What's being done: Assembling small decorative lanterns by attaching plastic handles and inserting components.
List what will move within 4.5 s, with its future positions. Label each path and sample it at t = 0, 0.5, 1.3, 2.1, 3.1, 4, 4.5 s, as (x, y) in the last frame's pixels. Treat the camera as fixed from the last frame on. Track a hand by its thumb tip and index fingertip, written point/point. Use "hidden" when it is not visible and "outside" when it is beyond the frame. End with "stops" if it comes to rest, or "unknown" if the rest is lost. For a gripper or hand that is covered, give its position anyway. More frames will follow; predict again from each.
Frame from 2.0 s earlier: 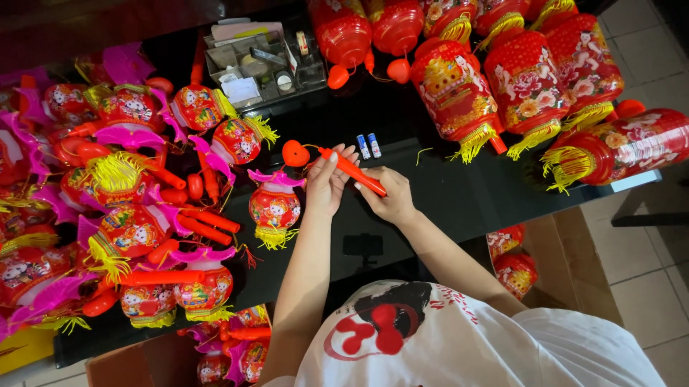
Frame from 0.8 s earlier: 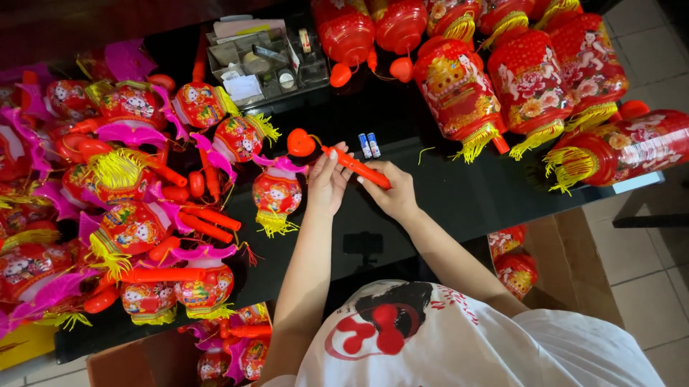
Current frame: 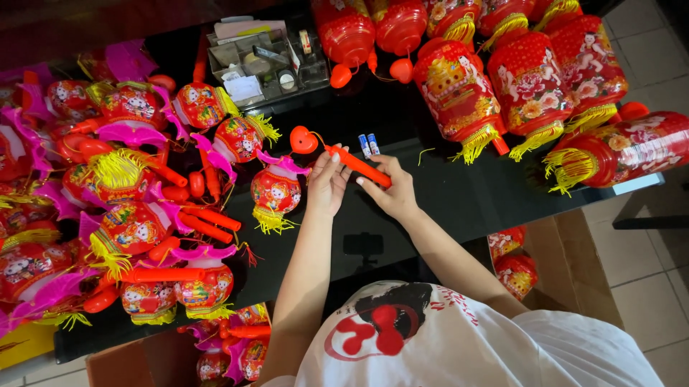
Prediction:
small red lantern with pink roof and handle: (276, 190) (276, 189) (276, 189) (277, 186) (305, 171) (319, 181) (323, 185)
left hand: (336, 156)/(334, 149) (336, 155)/(335, 149) (337, 157)/(337, 149) (341, 160)/(340, 149) (374, 211)/(375, 205) (308, 192)/(300, 172) (306, 191)/(305, 170)
right hand: (364, 180)/(373, 160) (362, 178)/(371, 162) (362, 177)/(367, 165) (363, 178)/(368, 167) (386, 173)/(383, 167) (367, 151)/(356, 145) (357, 166)/(353, 168)

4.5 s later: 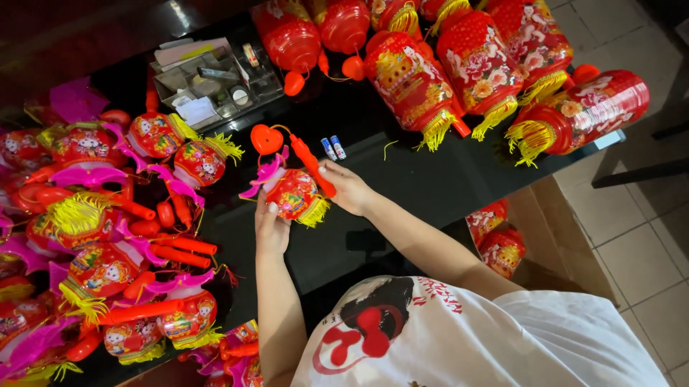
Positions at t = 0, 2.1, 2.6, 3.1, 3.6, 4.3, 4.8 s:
small red lantern with pink roof and handle: (292, 193) (254, 362) stops
small red lantern with pink roof and handle: (200, 162) hidden hidden hidden (343, 117) (326, 164) (311, 175)
left hand: (274, 203)/(271, 182) (324, 302)/(311, 293) (331, 293)/(314, 300) (298, 307)/(295, 294) (319, 197)/(313, 192) (270, 194)/(261, 197) (303, 198)/(275, 172)

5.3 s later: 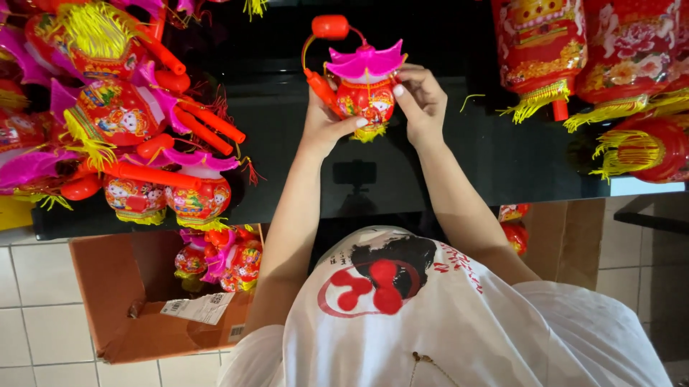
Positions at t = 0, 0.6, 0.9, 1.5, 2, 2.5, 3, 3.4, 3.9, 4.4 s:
small red lantern with pink roof and handle: (365, 100) (370, 98) (365, 97) (352, 82) (348, 78) (366, 136) (365, 126) (347, 120) (361, 93) (359, 114)
left hand: (363, 120)/(338, 92) (375, 121)/(345, 75) (364, 116)/(335, 85) (369, 104)/(316, 67) (360, 101)/(314, 67) (336, 136)/(344, 105) (338, 130)/(335, 108) (320, 123)/(326, 95) (342, 119)/(327, 89) (333, 105)/(311, 91)
right hand: (399, 86)/(400, 77) (399, 79)/(405, 53) (406, 71)/(399, 67) (369, 112)/(393, 80) (379, 98)/(375, 92) (427, 87)/(393, 46) (411, 75)/(390, 72) (396, 85)/(384, 97) (356, 136)/(389, 59) (354, 156)/(367, 74)

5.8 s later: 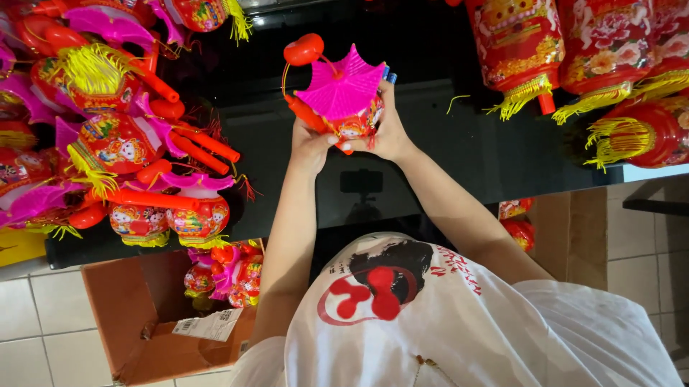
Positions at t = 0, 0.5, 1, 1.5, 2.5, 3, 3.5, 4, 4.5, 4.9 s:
small red lantern with pink roof and handle: (351, 111) (342, 106) (337, 98) (335, 96) (350, 124) (362, 147) (344, 107) (359, 95) stops
left hand: (340, 135)/(328, 109) (334, 128)/(324, 99) (335, 123)/(309, 108) (349, 122)/(313, 110) (327, 139)/(317, 118) (336, 151)/(329, 125) (328, 128)/(307, 112) (291, 101)/(310, 102) (292, 100)/(316, 95) (296, 100)/(318, 95)
right hand: (340, 150)/(365, 83) (354, 133)/(374, 75) (368, 102)/(369, 100) (339, 130)/(350, 112) (380, 103)/(379, 71) (378, 102)/(372, 86) (375, 102)/(371, 74) (363, 111)/(372, 74) (386, 91)/(377, 75) (384, 92)/(372, 76)

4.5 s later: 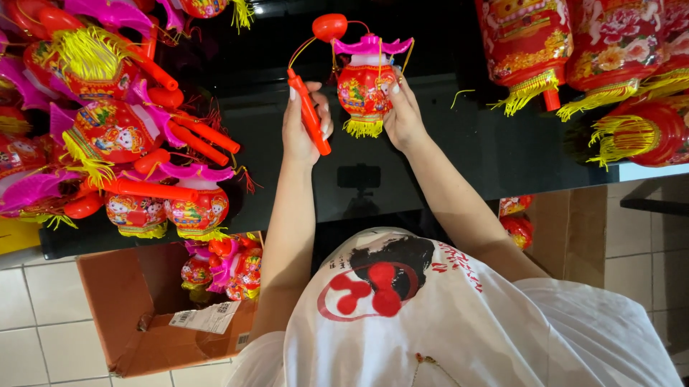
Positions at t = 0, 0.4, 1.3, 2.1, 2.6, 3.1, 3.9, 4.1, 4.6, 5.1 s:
small red lantern with pink roof and handle: (366, 89) (364, 90) (385, 127) (340, 113) (349, 136) (308, 108) (294, 107) (288, 105) (248, 120) (246, 121)
left hand: (295, 92)/(320, 88) (299, 93)/(322, 88) (350, 157)/(346, 140) (298, 108)/(310, 90) (377, 115)/(357, 87) (330, 115)/(281, 92) (383, 109)/(369, 88) (360, 81)/(370, 60) (334, 86)/(337, 68) (327, 86)/(332, 74)
right hand: (391, 85)/(382, 69) (389, 86)/(377, 70) (369, 153)/(410, 107) (360, 103)/(360, 91) (388, 115)/(386, 103) (405, 90)/(385, 93) (396, 104)/(393, 88) (388, 111)/(387, 97) (382, 116)/(381, 117) (382, 124)/(387, 116)

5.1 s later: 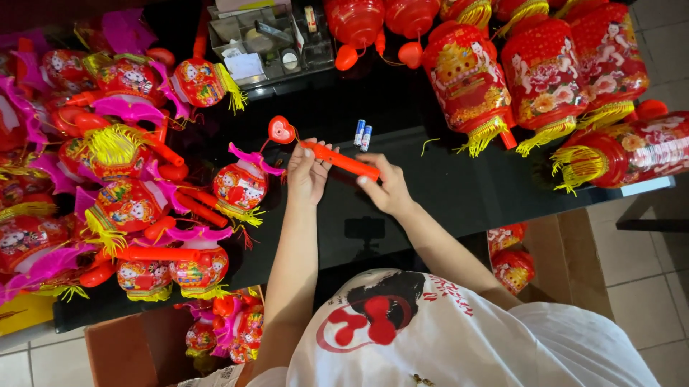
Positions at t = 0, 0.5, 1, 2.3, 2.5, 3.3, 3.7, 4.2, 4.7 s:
blue and white AA battery: (360, 132) (360, 132) (360, 132) (360, 132) (360, 132) (360, 132) (357, 128) (353, 136) (344, 145)
left hand: (310, 150)/(314, 140) (319, 150)/(318, 140) (321, 149)/(319, 140) (322, 148)/(320, 138) (320, 147)/(319, 138) (333, 147)/(332, 135) (326, 146)/(328, 137) (331, 146)/(331, 136) (334, 146)/(333, 140)
right hand: (358, 178)/(362, 170) (370, 165)/(366, 154) (375, 160)/(372, 145) (374, 156)/(367, 145) (368, 160)/(365, 150) (354, 159)/(354, 147) (349, 136)/(364, 116) (359, 128)/(365, 129) (344, 148)/(345, 140)

